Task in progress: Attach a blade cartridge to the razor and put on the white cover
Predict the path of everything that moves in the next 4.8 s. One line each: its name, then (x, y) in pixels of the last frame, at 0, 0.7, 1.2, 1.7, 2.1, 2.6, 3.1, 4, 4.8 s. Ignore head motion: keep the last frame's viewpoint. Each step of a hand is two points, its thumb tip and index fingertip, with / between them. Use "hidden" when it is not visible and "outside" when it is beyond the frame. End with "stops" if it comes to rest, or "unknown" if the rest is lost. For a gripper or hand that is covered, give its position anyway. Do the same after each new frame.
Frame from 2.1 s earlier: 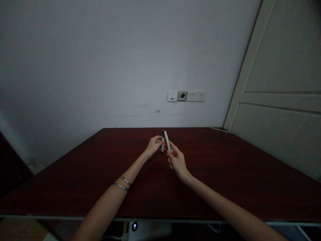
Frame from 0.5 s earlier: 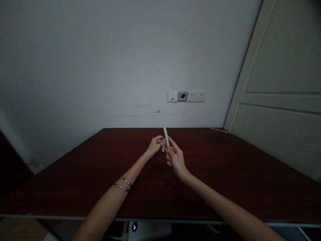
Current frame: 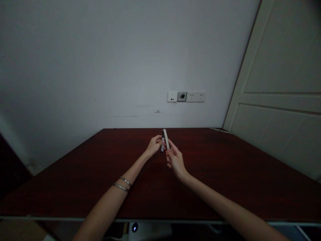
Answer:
white toothbrush: (168, 145) (173, 136) (172, 137) (176, 136) (176, 134) (172, 137) (172, 141) (177, 141) (170, 136)
left hand: (166, 142)/(165, 140) (164, 141)/(164, 142) (164, 142)/(164, 143) (163, 142)/(164, 142) (163, 141)/(164, 139) (158, 142)/(164, 138) (157, 143)/(163, 139) (155, 144)/(162, 139) (164, 140)/(161, 140)
right hand: (166, 149)/(168, 140) (173, 137)/(173, 141) (174, 137)/(175, 142) (176, 136)/(177, 141) (177, 134)/(177, 139) (173, 137)/(175, 142) (174, 141)/(176, 145) (177, 141)/(179, 145) (172, 137)/(170, 142)

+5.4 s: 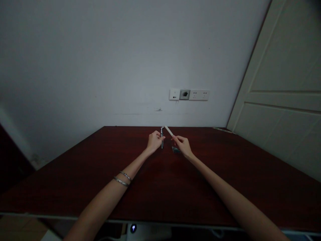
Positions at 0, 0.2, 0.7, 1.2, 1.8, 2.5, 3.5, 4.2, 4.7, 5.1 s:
white toothbrush: (172, 135) (172, 136) (171, 137) (171, 140) (171, 140) (169, 139) (168, 139) (172, 136) (177, 134) (178, 150)
right hand: (173, 136)/(172, 141) (173, 137)/(171, 141) (172, 136)/(169, 142) (171, 139)/(169, 145) (170, 141)/(168, 143) (169, 140)/(166, 143) (167, 140)/(165, 143) (172, 136)/(170, 139) (177, 135)/(175, 135) (179, 152)/(177, 150)

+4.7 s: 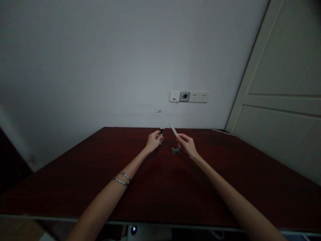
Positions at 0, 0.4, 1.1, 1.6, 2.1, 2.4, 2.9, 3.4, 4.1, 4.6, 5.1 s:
white toothbrush: (177, 135) (178, 152) (174, 160) stops
green and black blade cartridge: (177, 152) (177, 152) (177, 152) (177, 152) (176, 151) (176, 151) (172, 143) (169, 142) (167, 139) (169, 135) (170, 132)
left hand: (162, 137)/(163, 135) (161, 135)/(161, 133) (162, 137)/(163, 135) (164, 138)/(164, 136) (163, 138)/(164, 136) (164, 139)/(164, 136) (168, 140)/(166, 137) (168, 141)/(167, 138) (164, 137)/(164, 135) (164, 136)/(163, 133) (165, 143)/(164, 140)
right hand: (177, 137)/(175, 137) (179, 154)/(176, 152) (175, 162)/(171, 160) (177, 148)/(175, 148) (176, 150)/(175, 151) (177, 150)/(175, 151) (173, 143)/(173, 144) (170, 142)/(169, 143) (170, 142)/(167, 140) (173, 136)/(172, 135) (173, 132)/(171, 133)

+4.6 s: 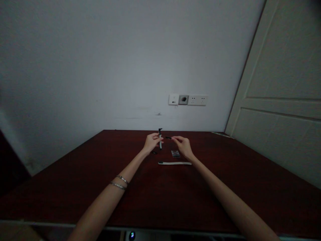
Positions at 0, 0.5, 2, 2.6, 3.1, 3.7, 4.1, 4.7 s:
silver and black razor handle: (160, 139) (162, 140) (166, 144) (166, 144) (166, 144) (163, 144) (160, 142) (163, 143)
green and black blade cartridge: (169, 138) (169, 135) (167, 136) (167, 136) (167, 136) (165, 134) (157, 131) (162, 133)
left hand: (163, 139)/(162, 136) (164, 146)/(163, 143) (169, 149)/(167, 147) (169, 149)/(167, 147) (170, 149)/(169, 147) (167, 147)/(167, 144) (161, 140)/(162, 139) (165, 141)/(166, 143)
right hand: (172, 138)/(171, 138) (173, 135)/(171, 135) (170, 136)/(168, 136) (170, 137)/(168, 137) (171, 137)/(168, 139) (170, 137)/(168, 135) (162, 146)/(162, 149) (163, 149)/(164, 153)

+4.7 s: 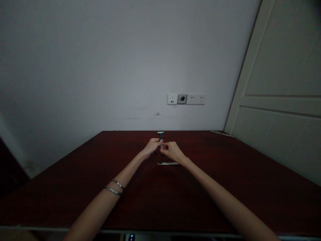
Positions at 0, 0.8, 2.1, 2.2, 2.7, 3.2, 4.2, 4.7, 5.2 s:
silver and black razor handle: (161, 144) (164, 150) (163, 156) stops
green and black blade cartridge: (160, 133) (162, 142) hidden hidden hidden hidden hidden hidden hidden
green and black blade cartridge: (155, 153) (153, 152) (159, 142) (160, 142) (161, 144) (163, 146) (168, 138) (167, 138) (167, 149)
left hand: (164, 141)/(165, 144) (156, 154)/(151, 153) (157, 141)/(160, 144) (157, 141)/(161, 145) (158, 142)/(162, 146) (160, 143)/(164, 147) (169, 142)/(170, 142) (167, 142)/(168, 140) (163, 152)/(165, 153)
right hand: (163, 150)/(164, 153) (163, 154)/(166, 154) (167, 141)/(165, 141) (166, 142)/(164, 142) (163, 141)/(163, 143) (163, 143)/(163, 145) (169, 137)/(168, 139) (170, 138)/(168, 138) (169, 145)/(169, 147)

